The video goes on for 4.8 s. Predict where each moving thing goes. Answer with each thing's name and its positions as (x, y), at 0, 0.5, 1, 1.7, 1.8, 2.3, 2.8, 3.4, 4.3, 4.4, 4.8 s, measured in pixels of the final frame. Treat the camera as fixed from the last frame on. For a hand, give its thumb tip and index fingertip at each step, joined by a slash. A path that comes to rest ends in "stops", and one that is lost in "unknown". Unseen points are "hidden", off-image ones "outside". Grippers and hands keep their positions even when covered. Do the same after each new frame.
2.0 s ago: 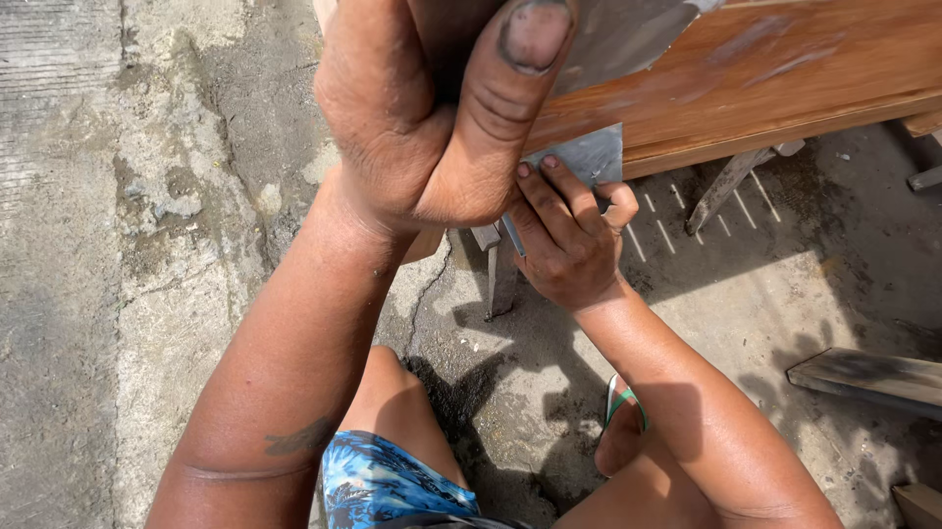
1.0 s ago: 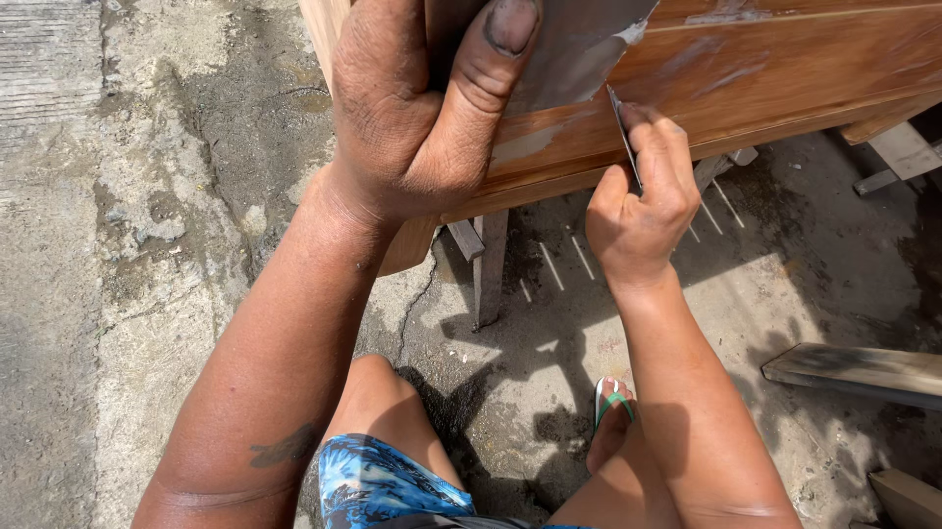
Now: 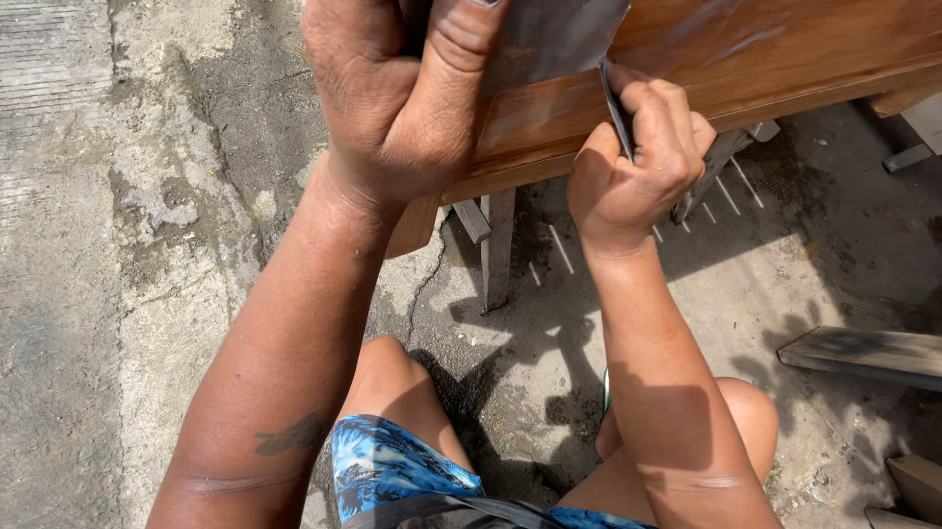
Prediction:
large rectangular metal putty plate: (530, 22) (302, 125) (419, 250) (590, 357) (629, 401) (598, 368) (543, 296) (559, 384) (606, 288) (597, 273) (588, 324)
small metal putty scraper: (617, 112) (520, 172) (519, 186) (682, 394) (709, 370) (705, 385) (653, 401) (700, 330) (685, 360) (701, 340) (681, 311)
left hand: (487, 3)/outside (266, 181)/(241, 130) (388, 276)/(375, 234) (568, 339)/(573, 306) (608, 370)/(607, 337) (579, 345)/(577, 311) (521, 299)/(517, 274) (540, 392)/(548, 371) (585, 279)/(582, 260) (585, 261)/(572, 244) (582, 331)/(570, 310)
right hand: (605, 123)/(612, 86) (522, 200)/(503, 177) (534, 201)/(515, 185) (733, 369)/(704, 323) (765, 315)/(711, 267) (768, 330)/(684, 291) (632, 402)/(651, 371) (694, 345)/(692, 330) (683, 341)/(688, 329) (683, 351)/(687, 331) (688, 318)/(692, 316)

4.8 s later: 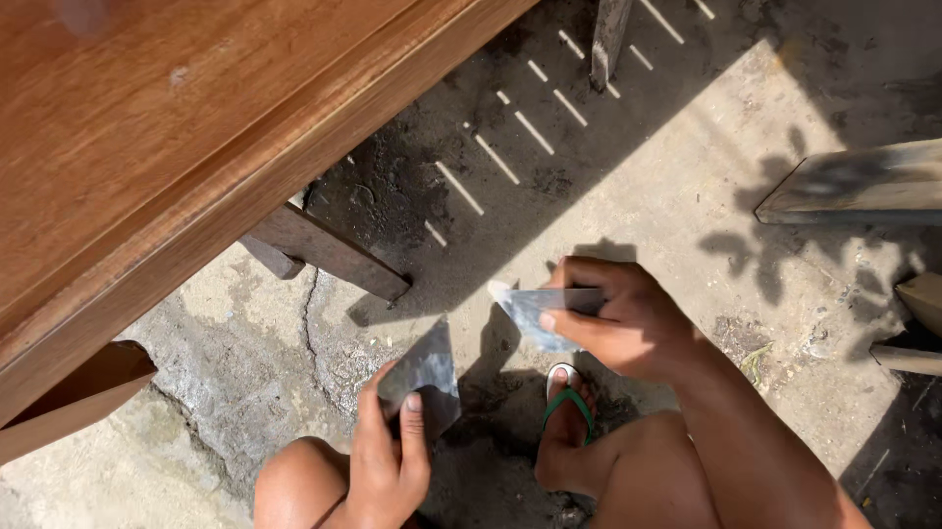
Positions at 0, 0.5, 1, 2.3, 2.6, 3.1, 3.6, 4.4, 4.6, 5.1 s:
large rectangular metal putty plate: (422, 379) (492, 467) hidden hidden hidden hidden hidden hidden hidden hidden
small metal putty scraper: (545, 313) (604, 356) hidden hidden hidden hidden hidden hidden hidden hidden
left hand: (410, 399)/(394, 367) (468, 483)/(442, 452) unknown
right hand: (554, 323)/(563, 314) (610, 373)/(600, 369) unknown

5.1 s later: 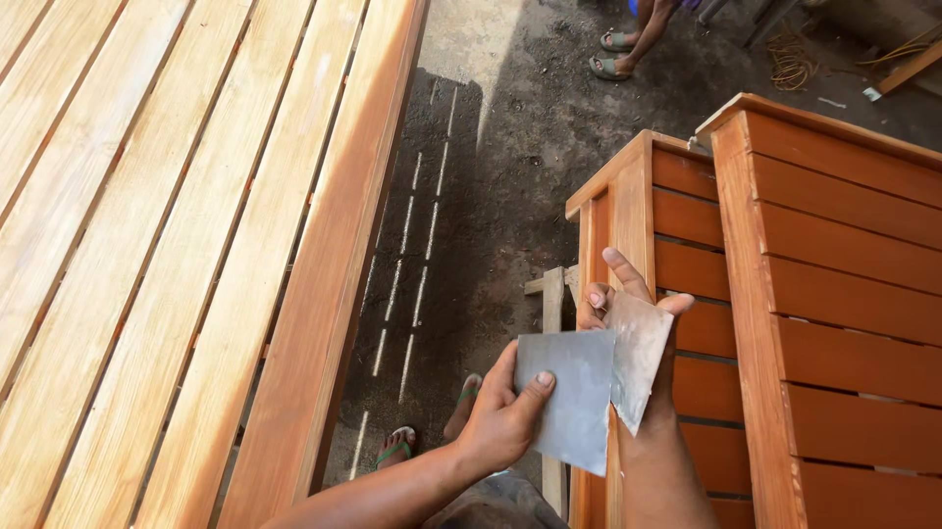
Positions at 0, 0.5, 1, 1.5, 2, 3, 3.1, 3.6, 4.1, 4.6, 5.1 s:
large rectangular metal putty plate: (565, 397) (630, 175) (608, 74) outside outside outside outside outside outside outside outside
small metal putty scraper: (636, 357) (677, 153) (660, 34) outside outside outside outside outside outside outside outside
left hand: (554, 366)/(550, 334) (621, 152)/(613, 140) (600, 50)/(592, 47) outside outside outside outside outside outside outside outside
right hand: (692, 292)/(605, 251) (706, 99)/(630, 93) outside/(618, 1) outside outside outside outside outside outside outside outside

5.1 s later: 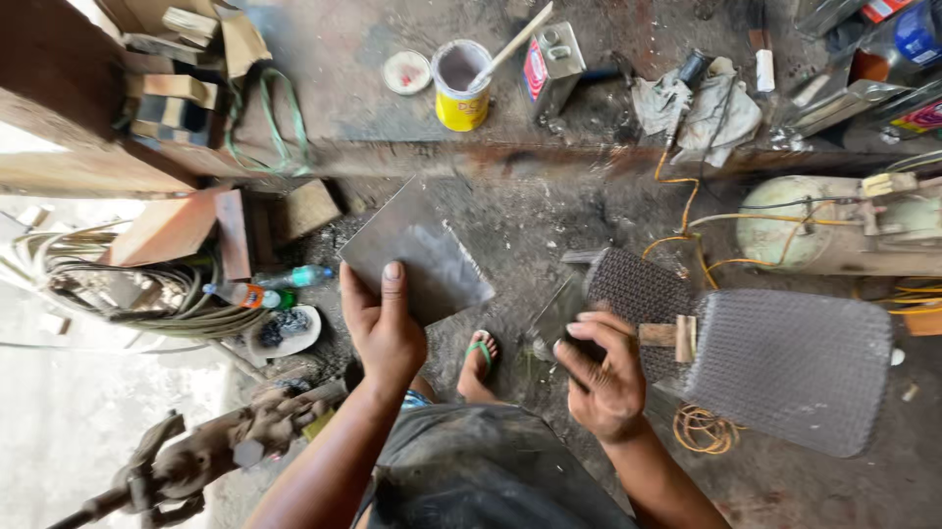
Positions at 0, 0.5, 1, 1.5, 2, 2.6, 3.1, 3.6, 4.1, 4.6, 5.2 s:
large rectangular metal putty plate: (417, 256) (452, 154) (428, 170) (481, 168) (540, 162) (603, 130) (600, 138) (601, 125) (599, 119) (597, 117) (587, 122)
small metal putty scraper: (567, 316) (595, 159) (523, 145) (554, 165) (558, 130) (642, 138) (599, 135) (627, 127) (590, 127) (612, 113) (590, 130)
left hand: (393, 274)/(380, 249) (433, 153)/(432, 132) (415, 158)/(415, 150) (473, 159)/(474, 163) (535, 159)/(533, 163) (604, 124)/(601, 120) (603, 133)/(590, 133) (598, 125)/(591, 109) (588, 140)/(585, 108) (588, 138)/(582, 101) (577, 132)/(582, 107)
right hand: (553, 359)/(552, 339) (614, 168)/(616, 148) (536, 157)/(527, 145) (565, 160)/(561, 146) (567, 131)/(562, 127) (641, 139)/(644, 130) (604, 139)/(602, 130) (627, 127)/(626, 118) (600, 132)/(596, 125) (614, 114)/(612, 107) (599, 131)/(589, 125)

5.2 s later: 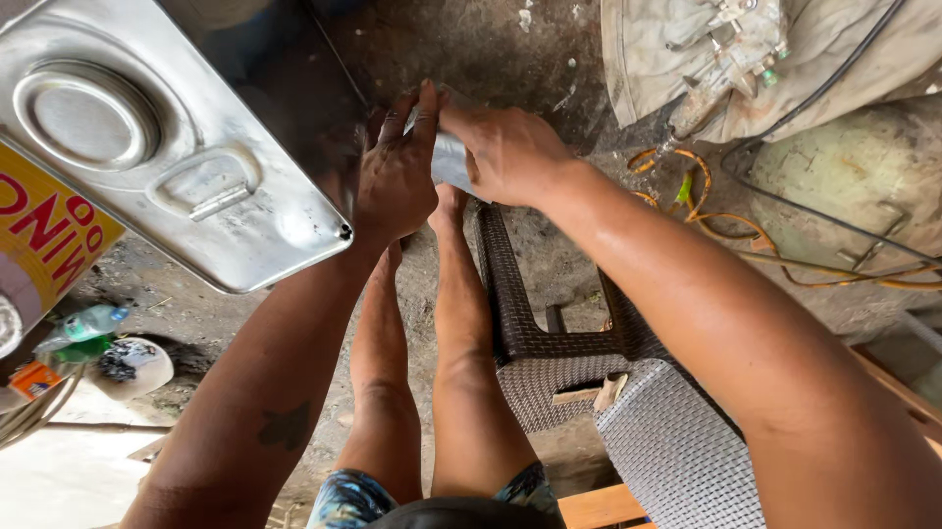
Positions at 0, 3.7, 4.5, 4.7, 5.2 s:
large rectangular metal putty plate: (442, 135) hidden (511, 145) (480, 160) (478, 149)
small metal putty scraper: (453, 162) (500, 233) (510, 233) (575, 257) (524, 146)
right hand: (475, 165)/(450, 135) (507, 254)/(508, 262) (529, 253)/(534, 240) (579, 257)/(584, 249) (530, 145)/(533, 119)

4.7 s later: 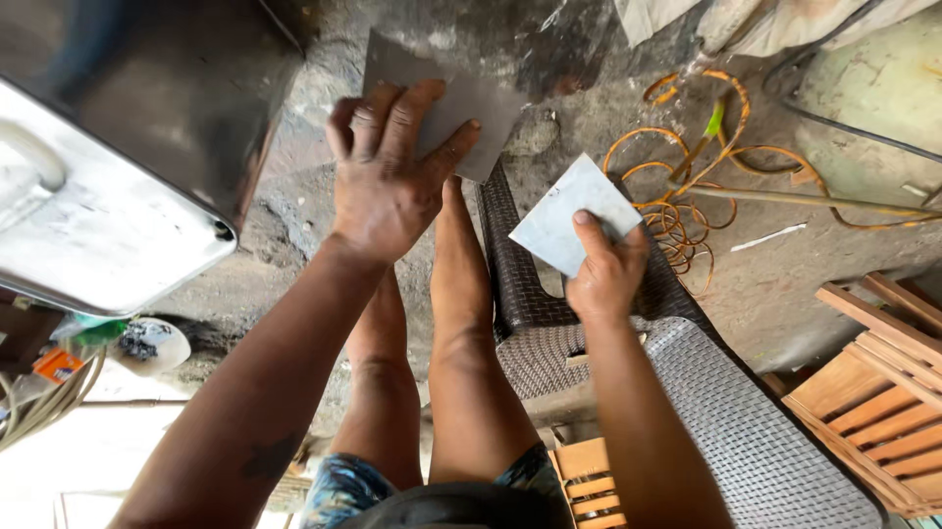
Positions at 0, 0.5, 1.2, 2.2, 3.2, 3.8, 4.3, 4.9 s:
large rectangular metal putty plate: (442, 106) (445, 90) (437, 67) (440, 79) (466, 71) (449, 84) (458, 85) (395, 133)
small metal putty scraper: (574, 216) (498, 81) (483, 40) (454, 17) (417, 93) (521, 77) (555, 94) (526, 120)
left hand: (452, 157)/(475, 124) (411, 137)/(392, 83) (409, 122)/(383, 61) (411, 133)/(398, 64) (409, 131)/(362, 54) (408, 137)/(396, 68) (455, 154)/(431, 75) (375, 154)/(382, 136)
right hand: (579, 216)/(585, 205) (507, 79)/(506, 42) (486, 41)/(484, 6) (468, 47)/(461, 9) (440, 108)/(430, 78) (517, 86)/(525, 65) (545, 83)/(567, 52) (533, 124)/(548, 109)

